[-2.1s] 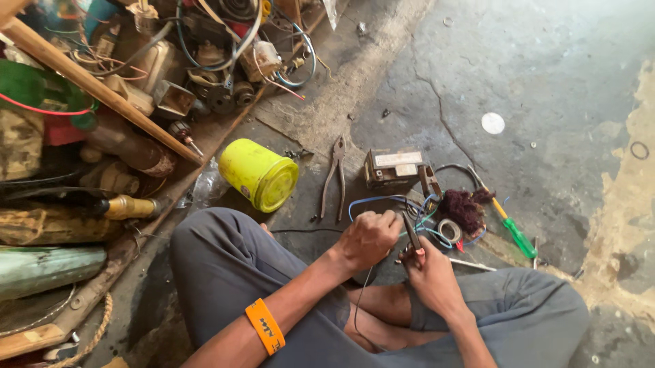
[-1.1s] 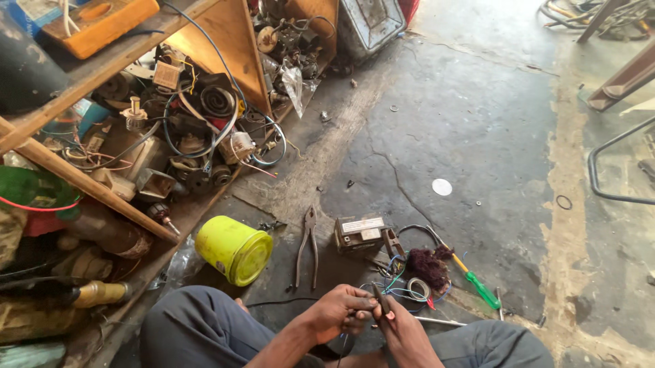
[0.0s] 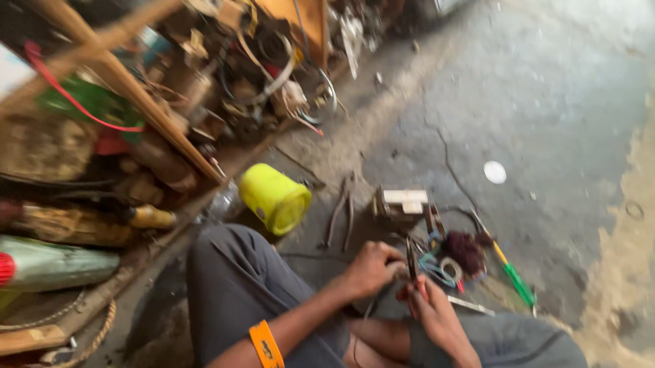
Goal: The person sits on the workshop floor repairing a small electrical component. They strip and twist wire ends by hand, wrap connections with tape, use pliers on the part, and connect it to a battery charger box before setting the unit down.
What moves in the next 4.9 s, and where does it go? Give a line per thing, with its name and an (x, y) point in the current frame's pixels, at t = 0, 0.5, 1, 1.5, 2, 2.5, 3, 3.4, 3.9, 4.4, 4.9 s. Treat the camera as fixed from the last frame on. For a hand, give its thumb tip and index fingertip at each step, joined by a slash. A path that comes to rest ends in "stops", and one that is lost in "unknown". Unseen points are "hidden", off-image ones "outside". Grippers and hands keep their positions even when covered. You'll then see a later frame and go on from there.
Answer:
red-handled pliers: (413, 272) (413, 271) (406, 274) (415, 276) (423, 273) (415, 273) (422, 279) (429, 272) (426, 275) (417, 276) (412, 280)
indicator unit's blue and black wires: (397, 268) (399, 271) (397, 274) (403, 271) (407, 271) (403, 277) (408, 277) (407, 269) (408, 273) (399, 269) (395, 270)
left hand: (403, 266)/(406, 260) (403, 270)/(405, 272) (401, 273)/(400, 274) (400, 278)/(401, 277) (407, 270)/(410, 265) (407, 277)/(408, 277) (406, 280)/(411, 276) (402, 269)/(417, 273) (402, 274)/(411, 273) (402, 273)/(404, 284) (397, 267)/(398, 264)
right hand: (407, 286)/(405, 291) (409, 293)/(403, 282) (406, 296)/(406, 276) (392, 300)/(404, 310) (416, 287)/(413, 272) (411, 292)/(408, 270) (412, 290)/(406, 297) (423, 281)/(406, 277) (420, 283)/(407, 278) (416, 296)/(413, 263) (406, 298)/(407, 282)

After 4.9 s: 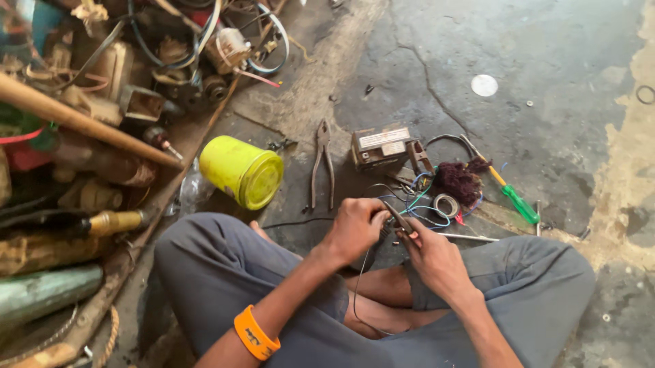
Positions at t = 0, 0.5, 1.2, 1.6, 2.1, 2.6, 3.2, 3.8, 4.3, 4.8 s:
red-handled pliers: (403, 224) (414, 224) (493, 193) stops
indicator unit's blue and black wires: (387, 214) (390, 202) (389, 212) (392, 220) (398, 218) (388, 217) (397, 213) (401, 216) stops
left hand: (389, 211)/(390, 207) (389, 208)/(389, 203) (389, 214)/(393, 211) (387, 218)/(389, 214) (400, 229)/(390, 228) (389, 223)/(388, 209) (390, 220)/(388, 214) (394, 216)/(397, 222) (394, 222)/(395, 214) (399, 226)/(396, 221)
right hand: (404, 238)/(403, 222) (412, 238)/(405, 236) (402, 225)/(399, 217) (393, 226)/(392, 218) (404, 224)/(401, 217) (399, 226)/(393, 214) (411, 216)/(404, 215) (418, 218)/(409, 218) (414, 215)/(405, 216) (420, 215)/(421, 210)

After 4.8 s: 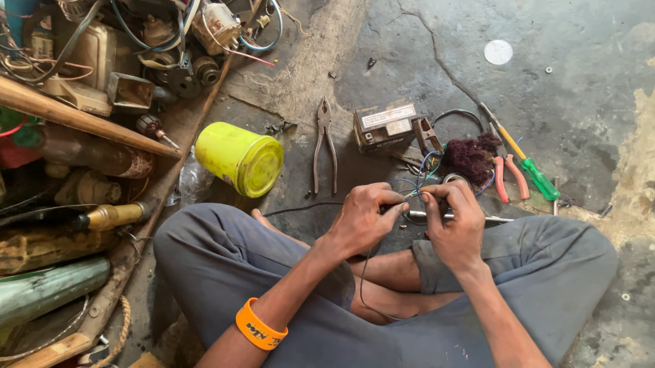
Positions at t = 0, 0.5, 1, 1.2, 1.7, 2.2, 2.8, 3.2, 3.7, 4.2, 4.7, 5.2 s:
indicator unit's blue and black wires: (411, 195) (409, 193) (403, 198) (403, 199) (405, 197) (406, 219) (412, 235) (418, 231) (431, 237) (428, 236) (406, 202) (409, 209)
left hand: (405, 207)/(402, 203) (399, 207)/(401, 201) (401, 201)/(401, 198) (399, 200)/(397, 196) (403, 201)/(405, 196) (412, 218)/(415, 227) (420, 232)/(424, 239) (414, 242)/(418, 234) (429, 236)/(430, 230) (429, 246)/(435, 237) (411, 204)/(419, 198) (411, 217)/(414, 206)
right hand: (427, 195)/(429, 190) (421, 199)/(424, 193) (409, 209)/(410, 198) (407, 210)/(406, 199) (413, 215)/(413, 191) (438, 231)/(421, 212) (451, 242)/(432, 224) (434, 233)/(432, 243) (453, 249)/(444, 235) (448, 239)/(450, 250) (420, 214)/(422, 197) (423, 216)/(424, 208)

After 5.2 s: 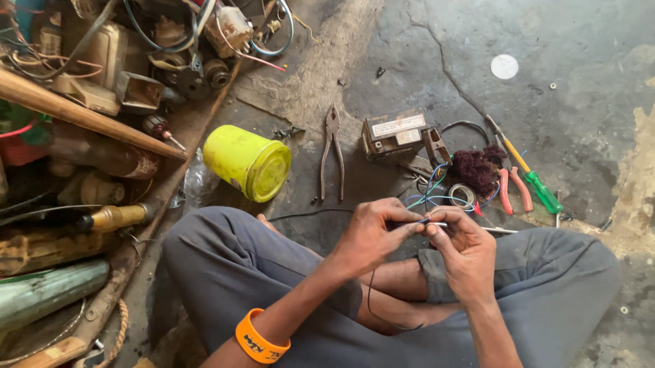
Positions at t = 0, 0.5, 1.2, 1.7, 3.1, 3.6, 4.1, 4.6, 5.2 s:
black electrical tape roll: (461, 197) (461, 197) (461, 197) (461, 197) (461, 197) (452, 190) (475, 185) (410, 226) (415, 232)
indicator unit's blue and black wires: (423, 222) (419, 229) (409, 232) (408, 233) (399, 222) stops
left hand: (419, 228)/(422, 217) (412, 236)/(412, 227) (402, 246)/(404, 238) (399, 244)/(402, 238) (263, 245)/(180, 222) (391, 254)/(377, 224) (402, 219)/(404, 208) (409, 227)/(409, 210) (408, 229)/(402, 222)
right hand: (430, 227)/(432, 219) (422, 238)/(429, 229) (416, 243)/(417, 234) (415, 241)/(413, 232) (565, 253)/(603, 248) (461, 200)/(454, 181) (480, 205)/(479, 196) (415, 245)/(423, 230) (413, 249)/(422, 234)

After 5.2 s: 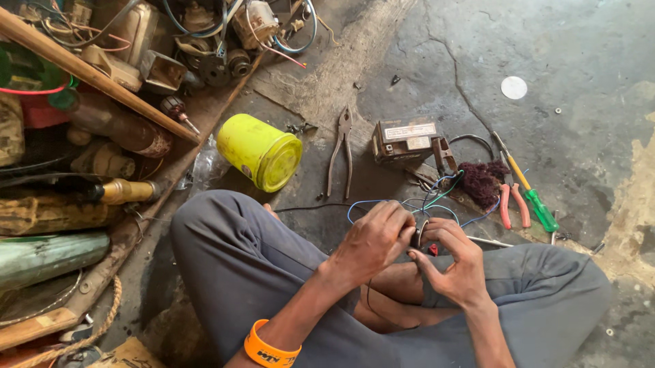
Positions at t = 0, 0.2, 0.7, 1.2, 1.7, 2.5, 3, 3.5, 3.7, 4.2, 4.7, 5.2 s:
black electrical tape roll: (420, 235) (418, 232) (421, 229) (419, 224) (424, 221) (429, 222) (442, 219) (406, 280) (405, 266) (425, 245) (413, 247) (413, 245)
indicator unit's blue and black wires: (365, 205) (365, 205) (365, 205) (365, 205) (365, 205) (365, 205) (365, 205) (401, 230) (407, 233) (411, 235) (412, 236) (409, 231)
left hand: (411, 232)/(406, 225) (408, 235)/(402, 225) (405, 229)/(395, 220) (407, 238)/(406, 221) (510, 310)/(511, 282) (449, 290)/(452, 258) (368, 239)/(366, 237) (401, 226)/(402, 229) (407, 231)/(406, 231) (413, 241)/(409, 246) (411, 239)/(412, 227) (408, 234)/(407, 229)
right hand: (413, 254)/(424, 239) (419, 252)/(420, 237) (428, 248)/(428, 238) (424, 236)/(425, 223) (428, 232)/(426, 224) (432, 228)/(429, 226) (444, 227)/(440, 220) (417, 284)/(406, 282) (413, 268)/(402, 271) (426, 251)/(419, 243) (416, 260)/(408, 248) (417, 261)/(411, 250)

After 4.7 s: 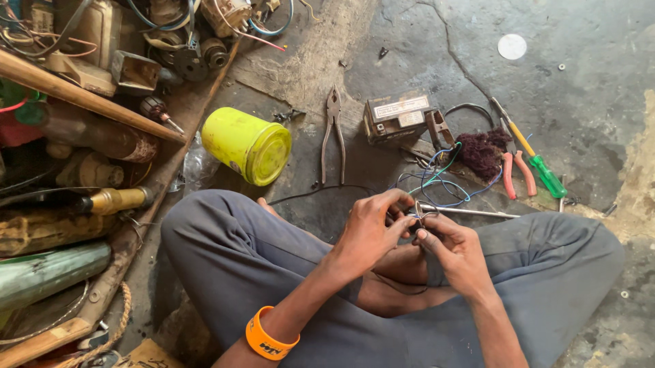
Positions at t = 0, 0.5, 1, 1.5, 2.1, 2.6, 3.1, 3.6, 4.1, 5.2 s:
black electrical tape roll: (416, 223) (415, 221) (414, 218) (412, 219) (419, 222) (413, 226) (414, 226) (432, 230) (429, 209) (406, 198)
indicator unit's blue and black wires: (413, 213) (408, 207) (409, 208) (408, 206) (411, 206) (402, 212) (400, 211) (402, 207) (405, 220) (404, 220)
left hand: (412, 216)/(412, 203) (409, 211)/(407, 205) (408, 215)/(406, 192) (406, 212)/(408, 206) (404, 220)/(415, 207) (400, 221)/(404, 212) (405, 216)/(405, 212) (405, 218)/(408, 216) (407, 231)/(413, 224) (399, 205)/(398, 225)
right hand: (419, 235)/(411, 224) (421, 236)/(414, 226) (420, 232)/(411, 222) (420, 235)/(409, 224) (427, 236)/(418, 226) (423, 244)/(416, 229) (423, 242)/(417, 230) (456, 243)/(441, 219) (434, 228)/(447, 200) (413, 231)/(418, 210)

